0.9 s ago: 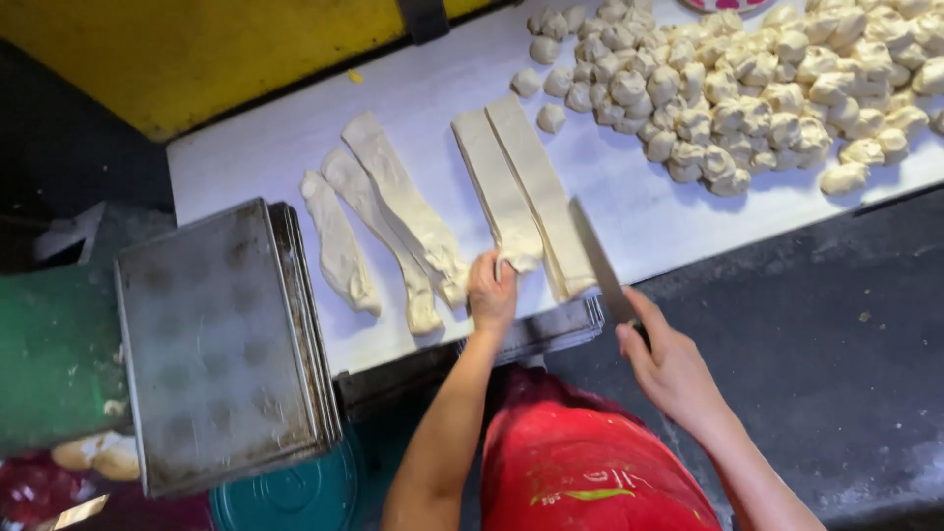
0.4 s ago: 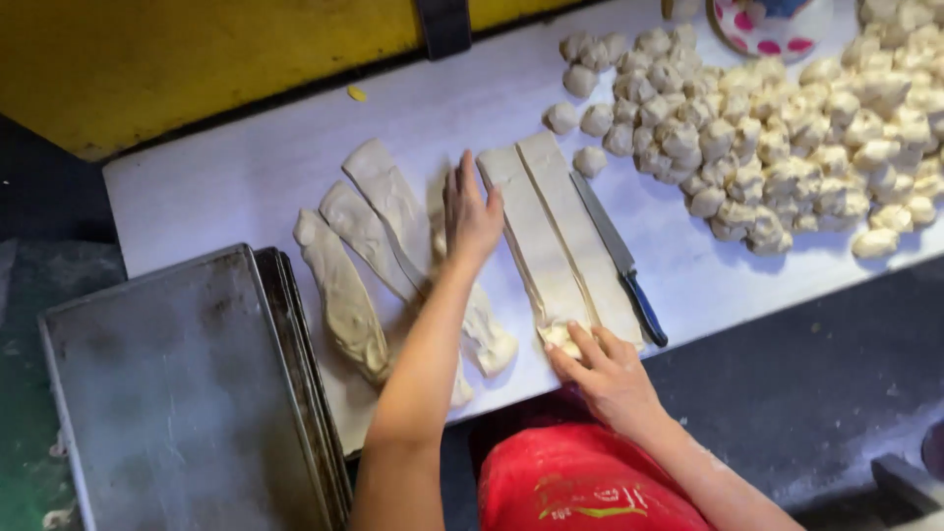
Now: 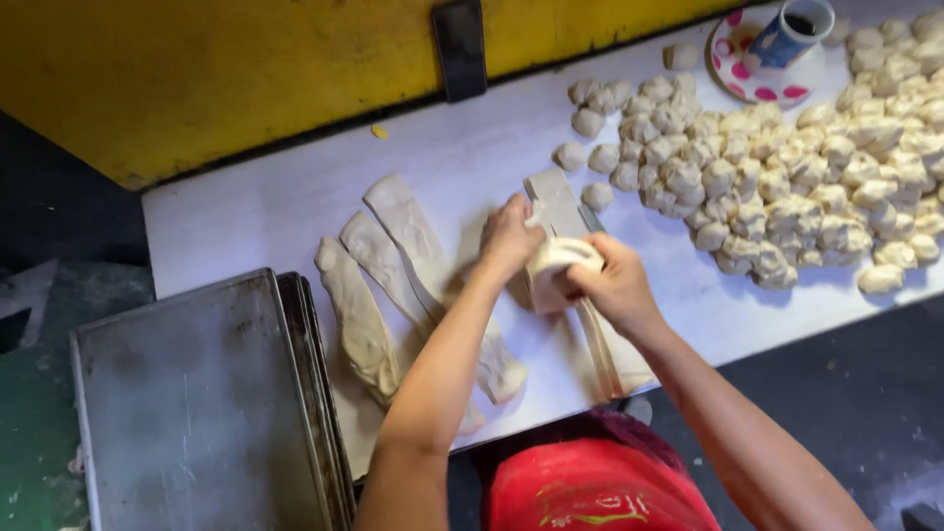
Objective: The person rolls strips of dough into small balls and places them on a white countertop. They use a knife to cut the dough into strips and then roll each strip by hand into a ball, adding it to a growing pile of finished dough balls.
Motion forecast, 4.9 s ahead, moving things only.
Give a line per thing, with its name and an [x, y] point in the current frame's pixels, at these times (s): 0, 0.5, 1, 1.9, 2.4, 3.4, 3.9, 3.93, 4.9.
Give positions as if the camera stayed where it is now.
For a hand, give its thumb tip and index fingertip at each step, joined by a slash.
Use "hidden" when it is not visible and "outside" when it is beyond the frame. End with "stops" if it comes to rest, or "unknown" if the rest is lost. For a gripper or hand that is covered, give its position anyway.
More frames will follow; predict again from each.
knife with dark handle: [596, 230] [596, 230] [650, 271] [933, 260] stops
flat dough strip: [549, 265] [508, 261] stops
long flat dough strip: [597, 317] [597, 317] [597, 317] [588, 270] [612, 270] [667, 298] [676, 303] [672, 298] [650, 311]
left hand: [541, 224]/[528, 216] [430, 194]/[401, 146] [538, 123]/[537, 97] [580, 198]/[556, 191] [618, 231]/[608, 216] [701, 327]/[680, 277] [700, 308]/[684, 298] [703, 317]/[693, 292] [690, 340]/[651, 323]
right hand: [575, 280]/[564, 251] [593, 371]/[574, 343] [646, 352]/[647, 295] [628, 346]/[639, 330] [628, 319]/[639, 307] [722, 337]/[732, 281] [766, 339]/[752, 304] [763, 343]/[755, 304] [726, 327]/[744, 305]

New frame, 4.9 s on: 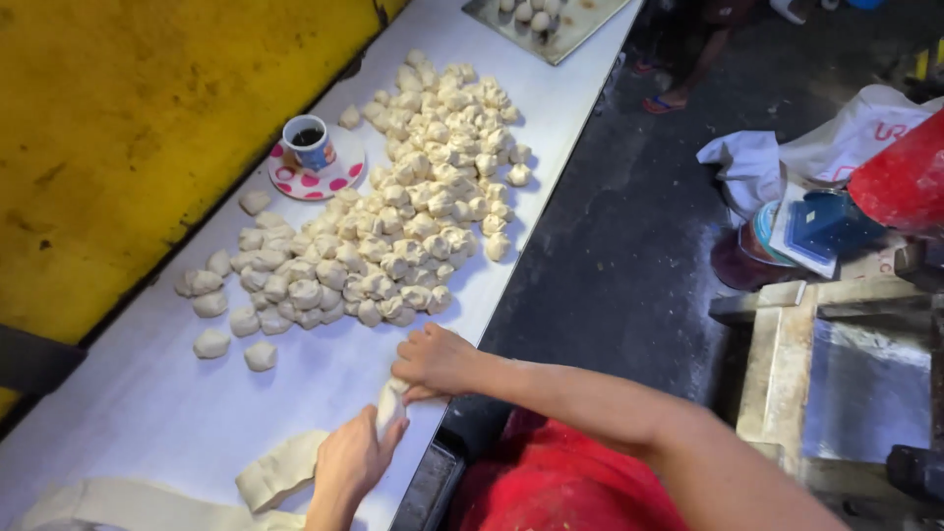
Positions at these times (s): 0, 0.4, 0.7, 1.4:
long flat dough strip: [361, 429] [364, 471] [356, 466] [369, 440]
left hand: [405, 426]/[373, 436] [407, 460]/[376, 466] [409, 447]/[370, 442] [415, 399]/[384, 390]
right hand: [405, 403]/[409, 373] [355, 390]/[353, 370] [403, 404]/[378, 385] [440, 375]/[410, 359]

